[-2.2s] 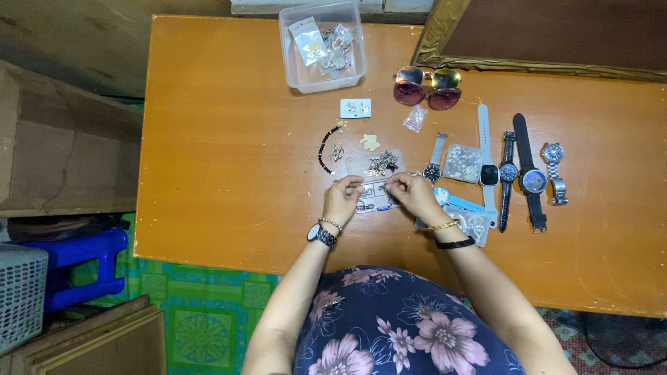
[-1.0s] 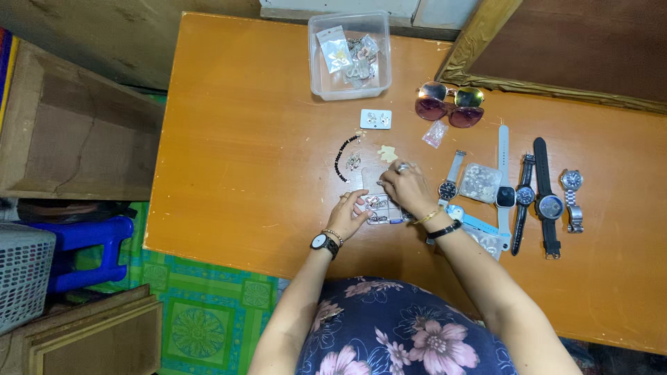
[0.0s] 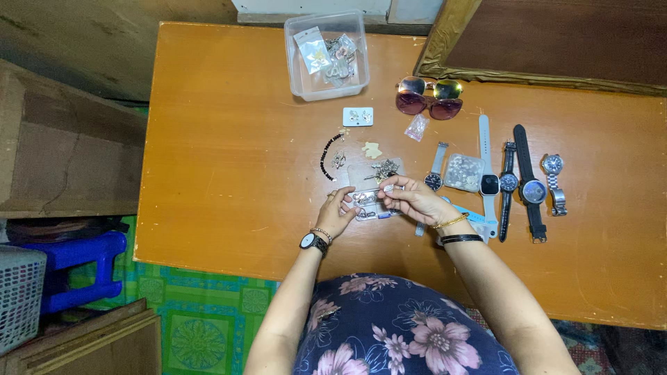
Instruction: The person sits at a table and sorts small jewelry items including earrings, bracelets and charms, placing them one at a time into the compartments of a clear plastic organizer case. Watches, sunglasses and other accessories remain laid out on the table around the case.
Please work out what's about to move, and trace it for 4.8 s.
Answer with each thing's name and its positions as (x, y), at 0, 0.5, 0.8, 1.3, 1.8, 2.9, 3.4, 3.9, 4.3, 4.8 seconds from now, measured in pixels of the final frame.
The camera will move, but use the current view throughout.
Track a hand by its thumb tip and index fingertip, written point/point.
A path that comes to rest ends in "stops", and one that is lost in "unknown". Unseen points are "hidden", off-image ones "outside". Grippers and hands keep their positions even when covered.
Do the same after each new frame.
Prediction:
small silver earring: (386, 189) (383, 191) (385, 192) (385, 189) (389, 186) (404, 176) (394, 191) hidden hidden hidden
right hand: (388, 189)/(381, 186) (392, 191)/(380, 185) (389, 190)/(380, 185) (391, 186)/(384, 181) (398, 186)/(391, 182) (409, 188)/(415, 179) (397, 192)/(397, 187) (395, 182)/(392, 179) (373, 172)/(367, 171) (368, 175)/(365, 173)

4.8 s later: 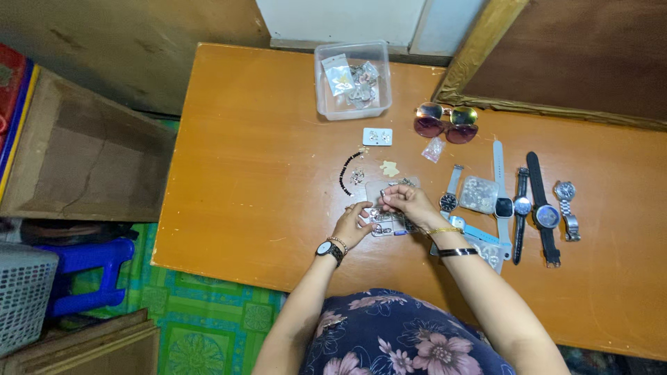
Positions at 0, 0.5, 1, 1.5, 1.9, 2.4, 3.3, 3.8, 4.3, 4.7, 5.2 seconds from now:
small dark metal earring: (381, 196) (392, 202) (401, 210) hidden hidden hidden hidden hidden hidden hidden hidden
small silver charm: hidden hidden hidden hidden (394, 195) (400, 196) (398, 210) (398, 211) hidden hidden hidden
right hand: (381, 194)/(378, 192) (399, 206)/(394, 202) (398, 209)/(396, 205) (394, 196)/(402, 195) (390, 196)/(394, 195) (409, 202)/(403, 188) (400, 213)/(398, 203) (402, 213)/(400, 209) (389, 200)/(390, 196) (396, 199)/(392, 198) (396, 197)/(390, 193)

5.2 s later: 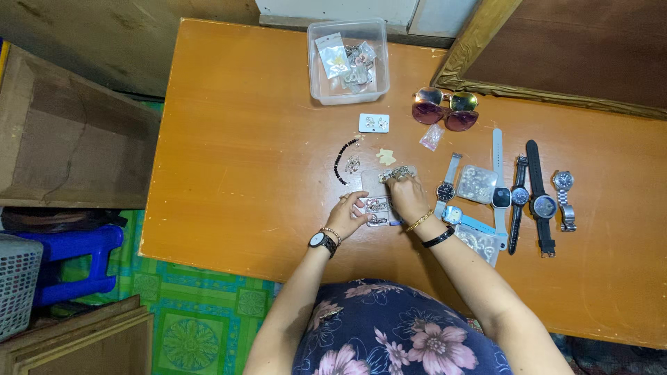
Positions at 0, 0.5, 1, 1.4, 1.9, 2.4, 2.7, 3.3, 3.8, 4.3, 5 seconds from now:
small metal jewelry piece: hidden hidden hidden (389, 182) (400, 205) (391, 202) (389, 200) (381, 201) (383, 204) (400, 202) (382, 200)
left hand: (373, 217)/(368, 193) (375, 217)/(370, 192) (375, 219)/(371, 193) (375, 220)/(372, 194) (372, 220)/(369, 194) (374, 217)/(370, 191) (374, 216)/(371, 191) (375, 219)/(371, 193) (374, 218)/(372, 193) (377, 209)/(378, 205) (377, 207)/(375, 205)
right hand: (391, 184)/(386, 180) (397, 190)/(393, 190) (396, 192)/(385, 191) (393, 190)/(394, 189) (399, 202)/(401, 199) (391, 202)/(393, 200) (391, 197)/(392, 195) (381, 202)/(382, 199) (382, 200)/(385, 197) (400, 198)/(403, 195) (385, 201)/(386, 198)

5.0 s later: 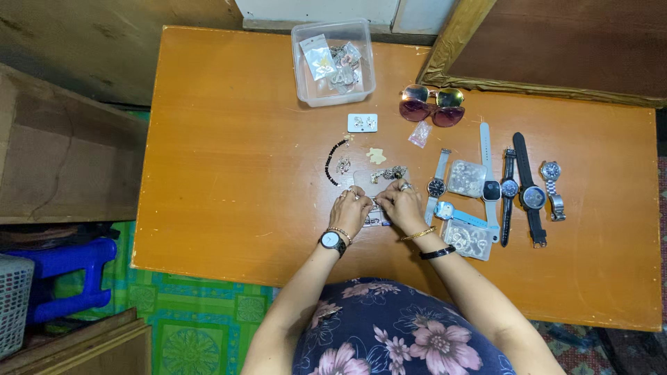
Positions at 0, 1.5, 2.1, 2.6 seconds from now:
left hand: (371, 207)/(369, 204) (377, 187)/(376, 175) (374, 187)/(374, 184) (382, 211)/(384, 207)
right hand: (378, 200)/(379, 197) (393, 214)/(392, 210) (409, 207)/(405, 203) (406, 204)/(401, 199)

